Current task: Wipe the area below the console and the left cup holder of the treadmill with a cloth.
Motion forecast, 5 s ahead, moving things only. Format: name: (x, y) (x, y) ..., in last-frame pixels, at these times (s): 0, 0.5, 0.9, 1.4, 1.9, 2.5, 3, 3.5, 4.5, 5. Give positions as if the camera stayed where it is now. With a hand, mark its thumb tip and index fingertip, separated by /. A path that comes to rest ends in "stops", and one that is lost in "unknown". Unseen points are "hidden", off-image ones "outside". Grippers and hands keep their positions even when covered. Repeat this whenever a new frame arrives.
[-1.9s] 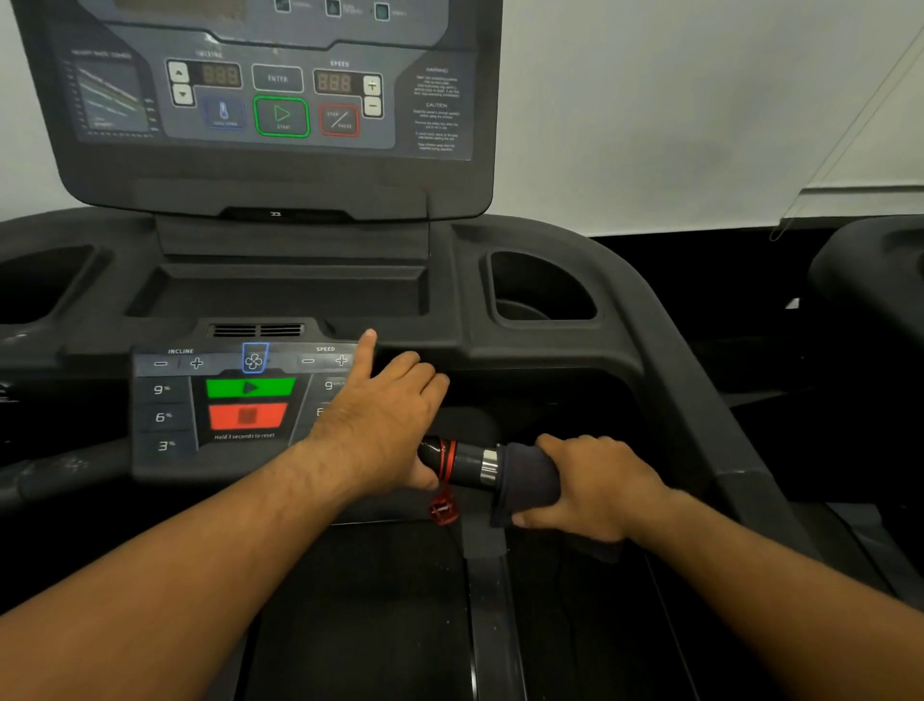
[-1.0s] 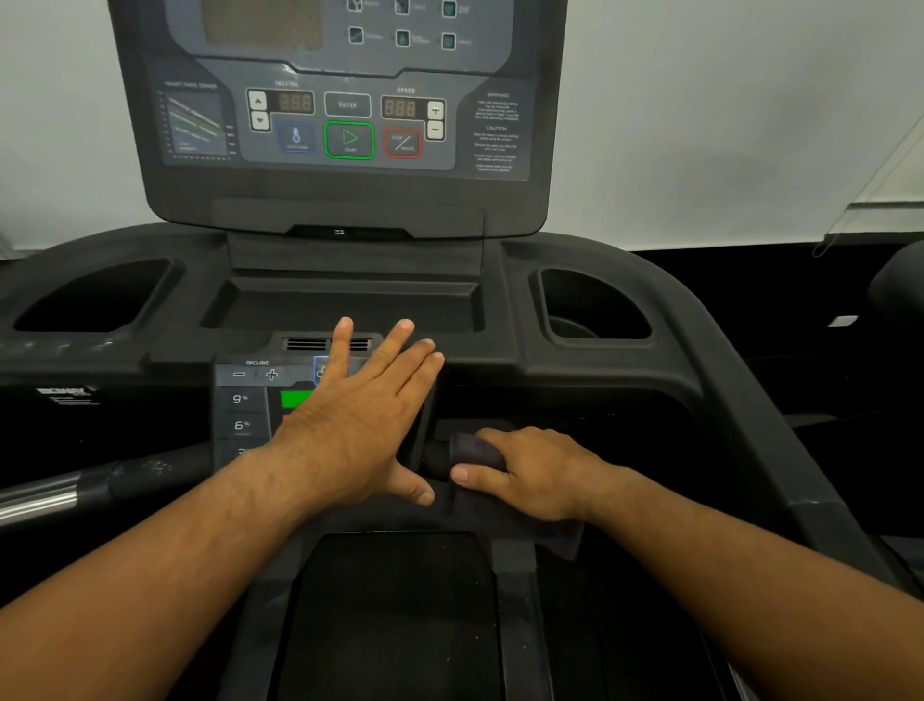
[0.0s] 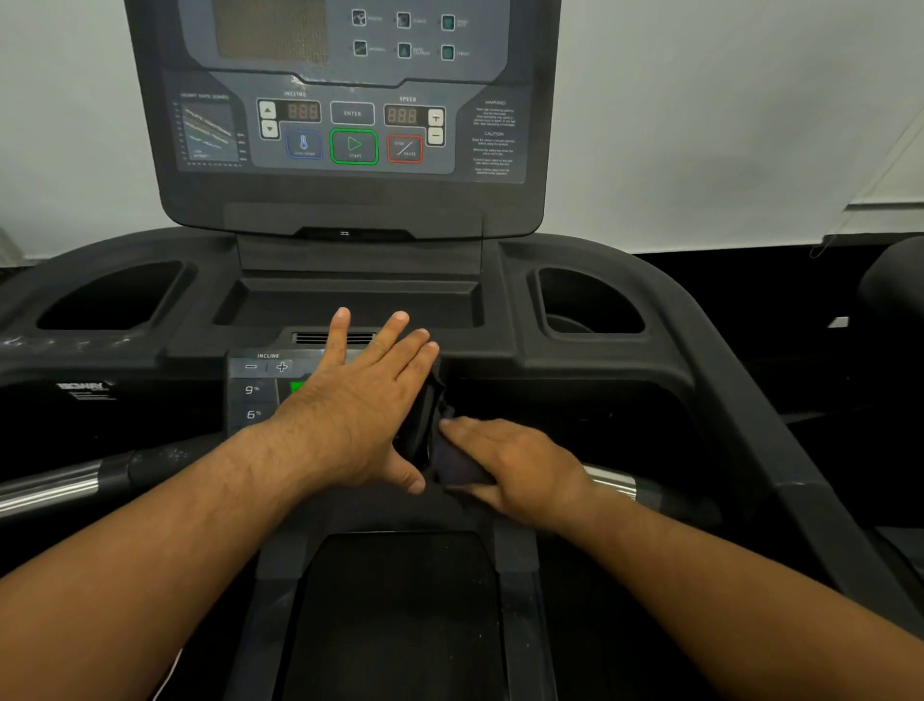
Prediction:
dark gray cloth: (458, 460) (493, 465) (484, 453) (458, 454) (575, 479) (553, 453) (462, 441) (340, 397) (271, 270) (335, 208)
left hand: (429, 477)/(430, 332) (431, 482)/(427, 336) (422, 469)/(422, 321) (440, 485)/(457, 356) (428, 465)/(458, 351) (496, 478)/(465, 429) (451, 421)/(453, 456) (304, 362)/(303, 366) (259, 240)/(263, 197) (305, 186)/(320, 173)
right hand: (449, 485)/(440, 420) (499, 488)/(489, 431) (453, 479)/(483, 446) (443, 489)/(463, 431) (547, 514)/(574, 475) (558, 390)/(555, 415) (464, 367)/(439, 397) (338, 369)/(343, 336) (283, 254)/(303, 215) (366, 183)/(346, 160)

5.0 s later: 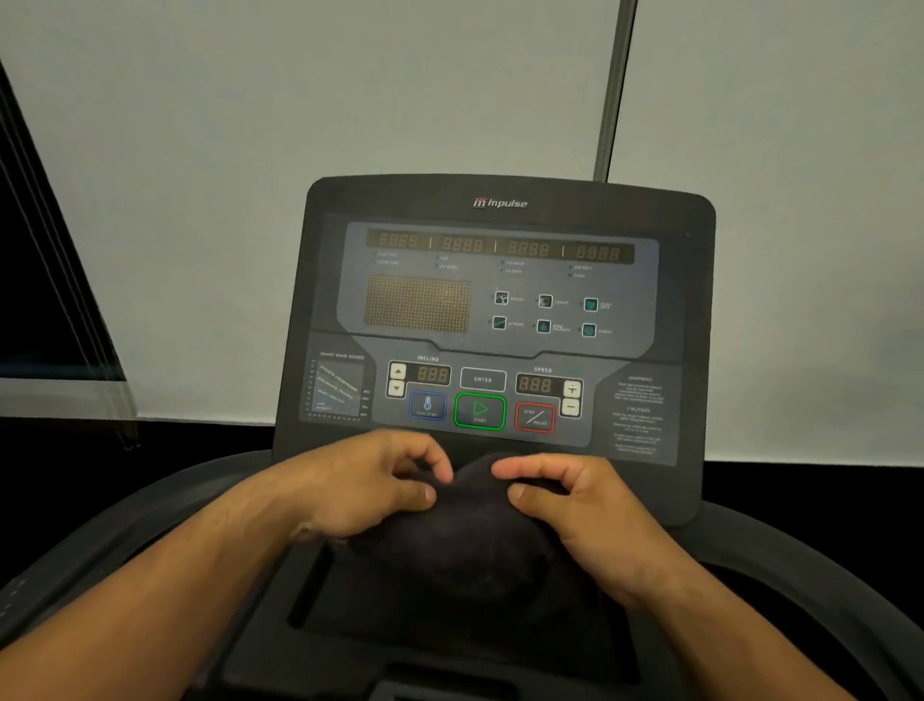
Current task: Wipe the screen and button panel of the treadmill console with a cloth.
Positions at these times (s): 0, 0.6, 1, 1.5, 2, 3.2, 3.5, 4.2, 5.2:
dark gray cloth: (469, 532) (342, 298) (364, 259) (363, 262) (338, 322) (391, 264) (361, 374) (360, 361) (352, 381)
left hand: (436, 497)/(456, 484) (326, 239)/(331, 228) (375, 237)/(352, 198) (387, 236)/(365, 193) (378, 328)/(356, 284) (434, 272)/(428, 225) (404, 388)/(392, 340) (395, 384)/(393, 338) (376, 418)/(405, 381)
right hand: (508, 499)/(489, 473) (342, 312)/(360, 260) (473, 178)/(489, 163) (480, 185)/(498, 180) stops

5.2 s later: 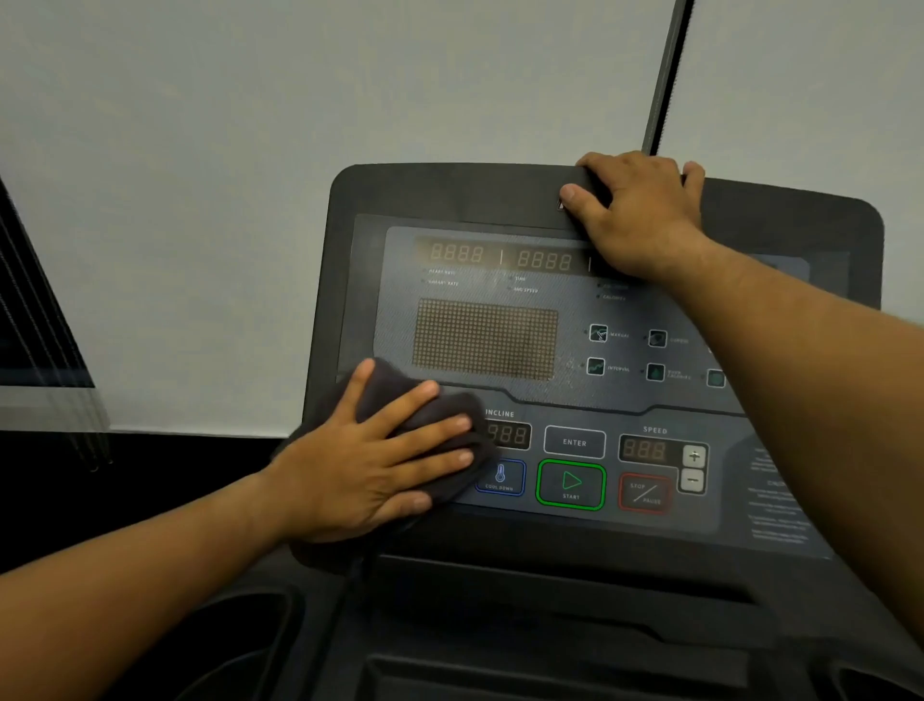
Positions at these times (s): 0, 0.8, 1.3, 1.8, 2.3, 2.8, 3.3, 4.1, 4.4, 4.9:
dark gray cloth: (397, 441) (414, 459) (573, 462) (701, 480) (433, 384) (492, 249) (509, 299) (575, 302) (592, 281) (619, 256)
left hand: (431, 492)/(468, 441) (427, 503)/(458, 445) (620, 533)/(658, 471) (740, 544)/(763, 484) (488, 374)/(458, 306) (544, 237)/(524, 176) (577, 286)/(557, 223) (644, 299)/(627, 235) (658, 290)/(637, 224) (688, 261)/(672, 199)
right hand: (568, 182)/(582, 171) (591, 179)/(587, 162) (685, 185)/(690, 175) (712, 186)/(701, 182) (717, 174)/(694, 188) (721, 177)/(697, 197) (717, 177)/(695, 189) (718, 186)/(698, 175) (725, 187)/(696, 177) (764, 167)/(717, 196)

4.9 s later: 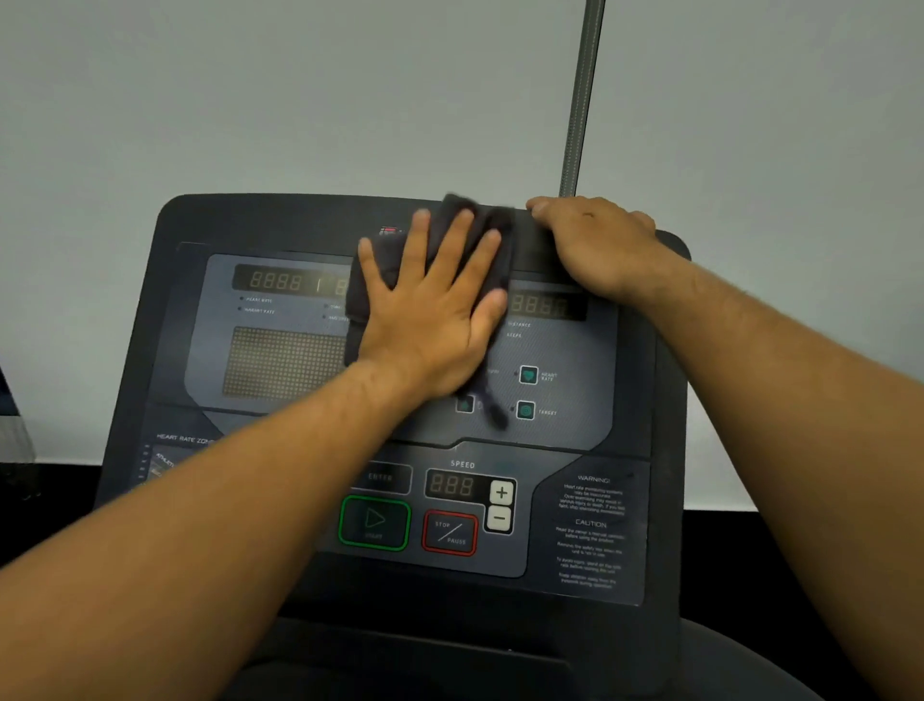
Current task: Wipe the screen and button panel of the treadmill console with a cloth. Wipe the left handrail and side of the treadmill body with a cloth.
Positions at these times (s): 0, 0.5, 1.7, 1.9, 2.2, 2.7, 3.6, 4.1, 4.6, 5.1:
dark gray cloth: (436, 286) (484, 412) (596, 300) (623, 464) (601, 441) (536, 437) (522, 479) (433, 581) outside outside
left hand: (498, 291)/(488, 231) (544, 447)/(548, 381) (661, 338)/(665, 277) (681, 528)/(695, 462) (626, 483)/(654, 431) (584, 484)/(619, 436) (517, 381)/(521, 380) (394, 489)/(403, 496) (68, 627)/(88, 633) outside
right hand: (557, 201)/(535, 228) (559, 191)/(537, 209) (692, 166)/(659, 219) (669, 206)/(667, 264) (632, 247)/(622, 271) (640, 322)/(626, 293) (510, 504)/(568, 422) (455, 542)/(445, 539) (174, 669)/(158, 672) outside

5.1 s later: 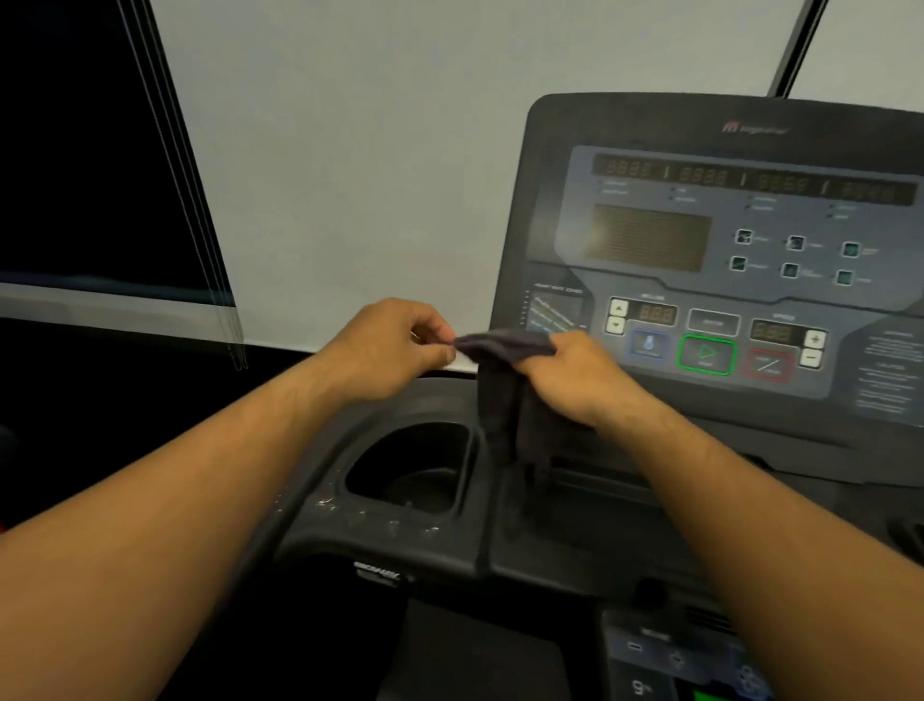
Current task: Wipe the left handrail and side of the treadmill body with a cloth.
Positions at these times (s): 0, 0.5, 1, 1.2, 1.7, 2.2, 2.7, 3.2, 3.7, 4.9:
dark gray cloth: (510, 387) (456, 496) (447, 527) (427, 532) (442, 542) (348, 546) (330, 502) (400, 422) (359, 543) (377, 488)
left hand: (450, 351)/(455, 346) (349, 438)/(350, 427) (335, 458)/(316, 442) (324, 527)/(312, 434) (302, 560)/(292, 432) stops
right hand: (519, 356)/(503, 359) (477, 530)/(445, 485) (459, 589)/(419, 504) (433, 585)/(393, 504) (472, 605)/(420, 536) (376, 574)/(332, 513) (343, 501)/(327, 461) (404, 432)/(412, 422) (393, 562)/(359, 533) (401, 488)/(400, 497)

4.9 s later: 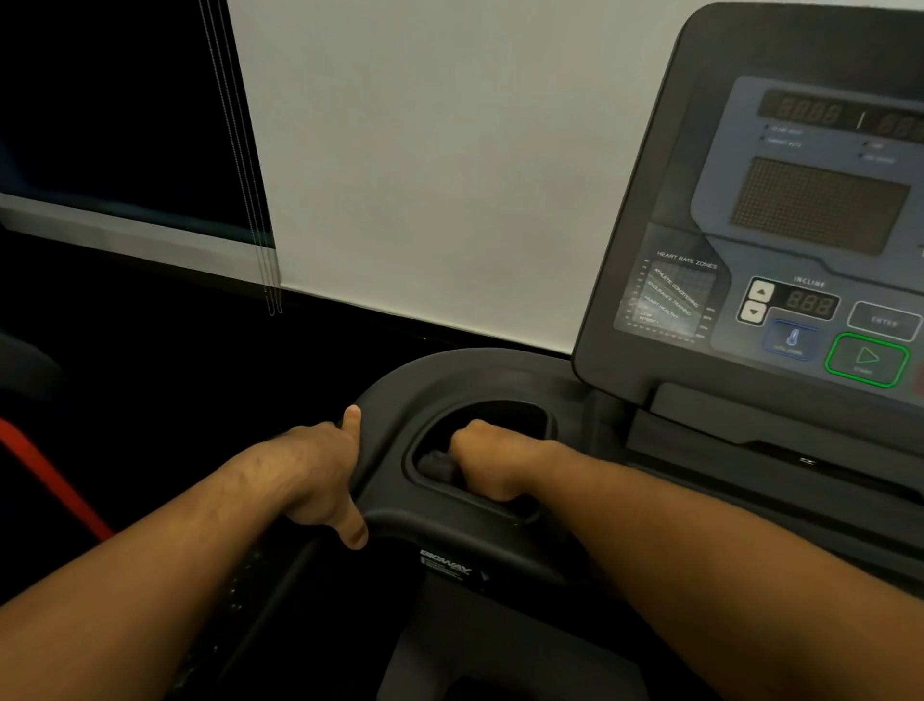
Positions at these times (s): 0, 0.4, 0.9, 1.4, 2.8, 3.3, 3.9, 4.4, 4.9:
dark gray cloth: (439, 467) (444, 453) (443, 461) (467, 468) (465, 475) (512, 445) (461, 475) (444, 452) (504, 437)
right hand: (466, 470)/(463, 479) (462, 461)/(464, 460) (463, 474)/(439, 466) (509, 473)/(492, 464) (482, 452)/(485, 449) (515, 416)/(518, 408) (493, 476)/(491, 472) (460, 453)/(463, 460) (553, 424)/(506, 413)

